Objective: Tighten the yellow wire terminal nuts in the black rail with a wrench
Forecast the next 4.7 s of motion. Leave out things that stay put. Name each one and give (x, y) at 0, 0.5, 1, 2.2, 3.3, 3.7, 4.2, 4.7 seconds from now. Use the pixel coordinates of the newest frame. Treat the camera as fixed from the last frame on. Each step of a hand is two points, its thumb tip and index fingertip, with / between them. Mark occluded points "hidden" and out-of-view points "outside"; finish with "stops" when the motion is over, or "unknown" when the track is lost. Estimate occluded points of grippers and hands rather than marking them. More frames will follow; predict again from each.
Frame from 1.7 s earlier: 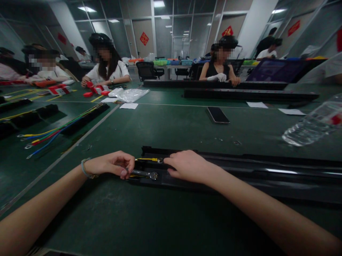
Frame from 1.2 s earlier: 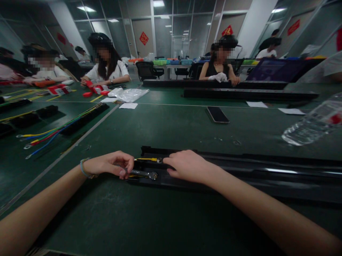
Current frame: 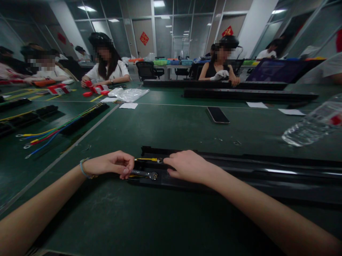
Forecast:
left hand: (131, 173)/(128, 175) (130, 174)/(129, 174) (130, 174)/(130, 175) (127, 175)/(129, 174) (123, 173)/(125, 174) (123, 168)/(126, 168) (117, 175)/(123, 175) (121, 164)/(126, 165)

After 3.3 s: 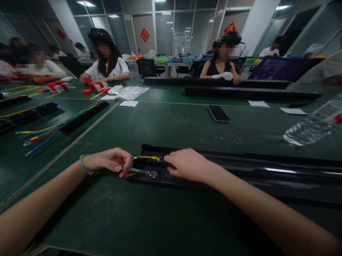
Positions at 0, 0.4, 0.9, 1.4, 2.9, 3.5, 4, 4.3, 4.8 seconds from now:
left hand: (123, 171)/(125, 171) (122, 166)/(126, 166) (117, 172)/(123, 173) (121, 162)/(126, 163) (114, 166)/(119, 161) (122, 154)/(127, 154) (120, 157)/(121, 159) (116, 162)/(117, 164) (114, 168)/(116, 168)

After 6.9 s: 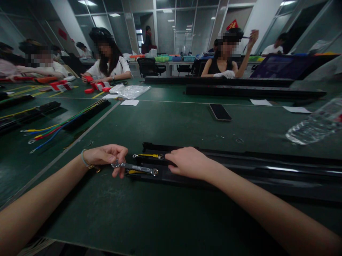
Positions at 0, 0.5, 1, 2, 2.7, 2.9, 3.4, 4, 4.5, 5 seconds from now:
silver ratchet wrench: (135, 168) (139, 162) (136, 165) (136, 164) (137, 164) (135, 167) (135, 167) (139, 162) (135, 167) (135, 167)
left hand: (117, 161)/(118, 163) (123, 150)/(126, 152) (120, 155)/(121, 158) (121, 155)/(121, 157) (121, 154)/(122, 157) (117, 159)/(119, 161) (118, 159)/(119, 161) (122, 150)/(128, 152) (117, 160)/(119, 160) (117, 160)/(119, 160)

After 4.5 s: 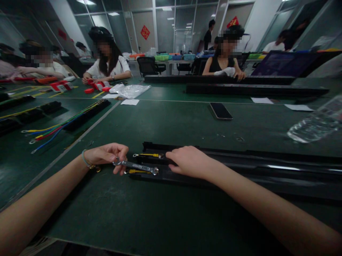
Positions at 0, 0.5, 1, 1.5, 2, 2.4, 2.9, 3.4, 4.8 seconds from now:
left hand: (117, 159)/(120, 160) (118, 159)/(120, 160) (118, 160)/(120, 160) (118, 160)/(120, 161) (124, 149)/(128, 151) (118, 158)/(121, 161) (116, 159)/(121, 160) (120, 150)/(127, 152) (124, 148)/(128, 153)
right hand: (170, 166)/(169, 160) (170, 166)/(169, 159) (171, 164)/(174, 161) (177, 159)/(190, 151) (168, 165)/(166, 162) stops

